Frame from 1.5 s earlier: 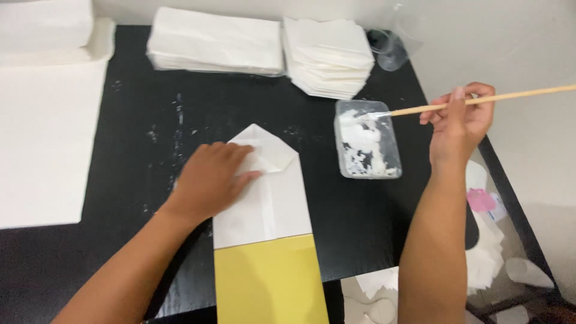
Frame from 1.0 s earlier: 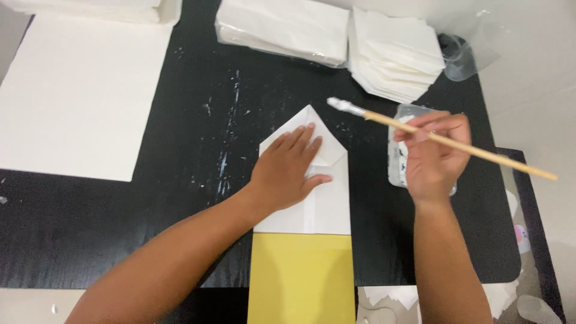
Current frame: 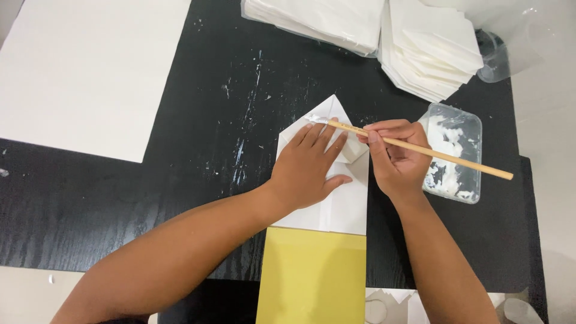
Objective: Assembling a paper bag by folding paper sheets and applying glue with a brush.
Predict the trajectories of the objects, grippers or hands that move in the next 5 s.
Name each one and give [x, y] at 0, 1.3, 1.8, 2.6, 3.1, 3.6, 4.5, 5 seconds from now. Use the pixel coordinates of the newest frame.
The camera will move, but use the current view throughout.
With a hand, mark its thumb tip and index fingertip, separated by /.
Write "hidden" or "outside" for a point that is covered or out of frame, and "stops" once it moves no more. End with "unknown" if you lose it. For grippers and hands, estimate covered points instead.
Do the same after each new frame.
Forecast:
wooden glue brush: [409, 147] [420, 150] [413, 148] [420, 144] [425, 145] [429, 147] [426, 157] [429, 158]
right hand: [371, 133]/[383, 136] [381, 129]/[390, 135] [374, 129]/[382, 134] [383, 125]/[396, 119] [388, 126]/[402, 118] [389, 127]/[406, 119] [390, 136]/[402, 124] [392, 136]/[402, 122]

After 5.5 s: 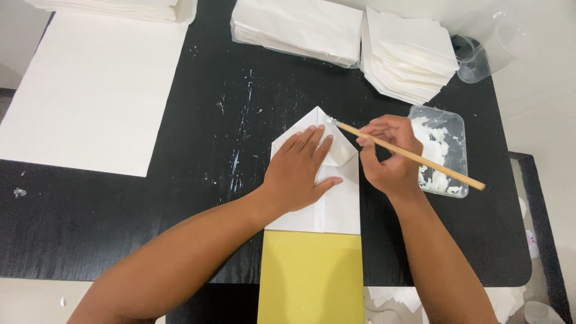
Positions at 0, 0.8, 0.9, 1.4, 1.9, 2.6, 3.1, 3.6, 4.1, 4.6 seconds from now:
wooden glue brush: [405, 153] [416, 156] [425, 157] [385, 149] [405, 154] [514, 127] [456, 125] stops
white paper bag: [314, 176] [314, 177] [314, 177] [314, 177] [314, 177] [320, 182] [322, 185] [315, 179] stops
left hand: [342, 180]/[330, 140] [342, 179]/[329, 140] [341, 180]/[329, 140] [341, 179]/[329, 139] [340, 180]/[329, 140] [342, 179]/[332, 135] [341, 171]/[333, 132] [310, 155]/[302, 108] stops
right hand: [369, 135]/[374, 125] [379, 139]/[381, 124] [384, 137]/[388, 120] [354, 138]/[358, 119] [371, 137]/[380, 117] [496, 124]/[511, 115] [438, 121]/[482, 101] [342, 135]/[349, 114] [319, 132]/[329, 114] [315, 134]/[326, 120]

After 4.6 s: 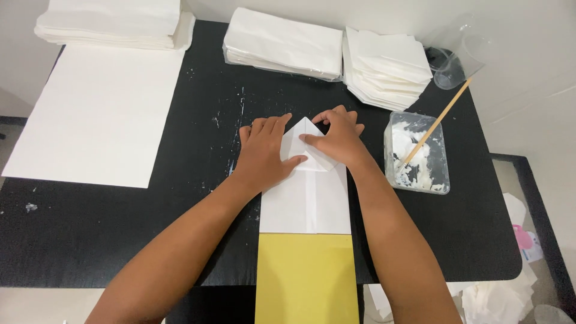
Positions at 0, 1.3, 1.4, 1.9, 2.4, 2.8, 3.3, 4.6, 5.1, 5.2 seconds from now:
left hand: [300, 159]/[289, 117] [301, 159]/[293, 115] [302, 161]/[295, 116] [303, 160]/[304, 113] [303, 160]/[304, 117] [303, 160]/[303, 114] [303, 160]/[307, 126] [297, 168]/[294, 152] [295, 167]/[294, 152] [295, 166]/[288, 145]
right hand: [305, 142]/[315, 128] [306, 138]/[312, 113] [307, 137]/[311, 112] [307, 147]/[309, 120] [317, 145]/[322, 119] [317, 141]/[319, 115] [314, 150]/[313, 132] [318, 156]/[313, 155] [317, 158]/[309, 159] [321, 152]/[315, 154]

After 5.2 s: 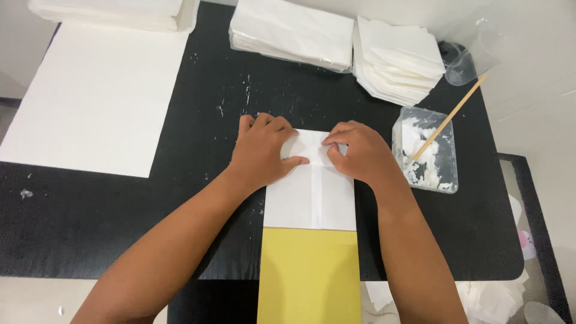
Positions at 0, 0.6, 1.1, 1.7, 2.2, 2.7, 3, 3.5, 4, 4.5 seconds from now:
left hand: [303, 160]/[295, 137] [303, 160]/[299, 139] [307, 161]/[307, 149] [305, 160]/[302, 143] [306, 160]/[304, 147] [304, 160]/[302, 142] [304, 160]/[301, 146] [304, 160]/[301, 141] [304, 159]/[301, 140] [305, 159]/[294, 132]

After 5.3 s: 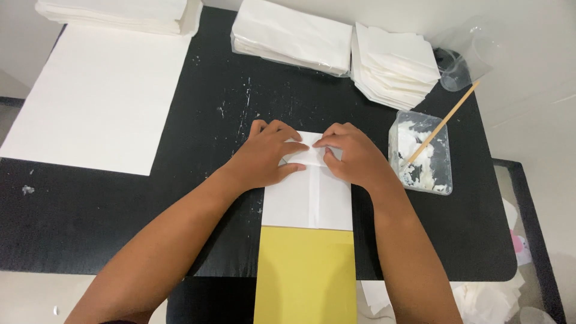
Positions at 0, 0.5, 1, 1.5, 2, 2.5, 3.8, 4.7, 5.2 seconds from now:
white paper bag: [308, 181] [307, 181] [308, 181] [309, 183] [308, 170] [307, 169] [302, 189] [379, 78] [357, 81]
yellow cardboard template: [305, 274] [305, 272] [305, 272] [302, 272] [309, 263] [309, 263] [283, 278] [253, 73] [230, 71]
left hand: [304, 169]/[303, 152] [301, 162]/[298, 144] [297, 157]/[297, 139] [302, 168]/[306, 146] [296, 156]/[301, 141] [295, 156]/[297, 141] [297, 135]/[295, 116] [238, 72]/[233, 67] [207, 71]/[208, 67]
right hand: [325, 151]/[316, 150] [333, 144]/[324, 143] [327, 150]/[317, 149] [323, 157]/[314, 146] [319, 159]/[310, 142] [315, 157]/[309, 146] [315, 140]/[315, 130] [433, 99]/[448, 103] [412, 99]/[407, 106]

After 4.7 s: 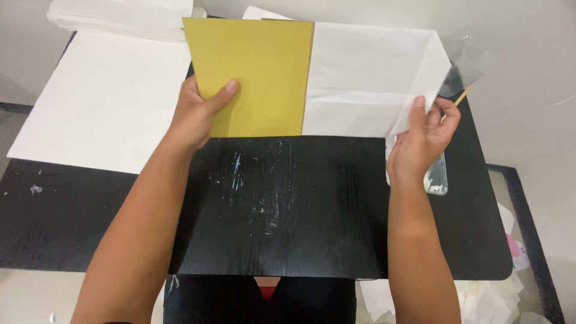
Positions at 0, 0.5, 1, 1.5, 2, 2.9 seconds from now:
white paper bag: [373, 83] [353, 85] [421, 77] [444, 75] [388, 56] [375, 58]
yellow cardboard template: [256, 79] [235, 77] [262, 63] [239, 41] [243, 52] [285, 138]
left hand: [243, 78]/[237, 74] [214, 76]/[215, 73] [184, 65]/[175, 43] [189, 74]/[178, 62] [201, 74]/[193, 68] [248, 172]/[228, 140]
right hand: [425, 103]/[439, 107] [406, 104]/[401, 110] [464, 112]/[472, 113] [482, 111]/[484, 105] [408, 60]/[419, 60] [321, 149]/[314, 144]

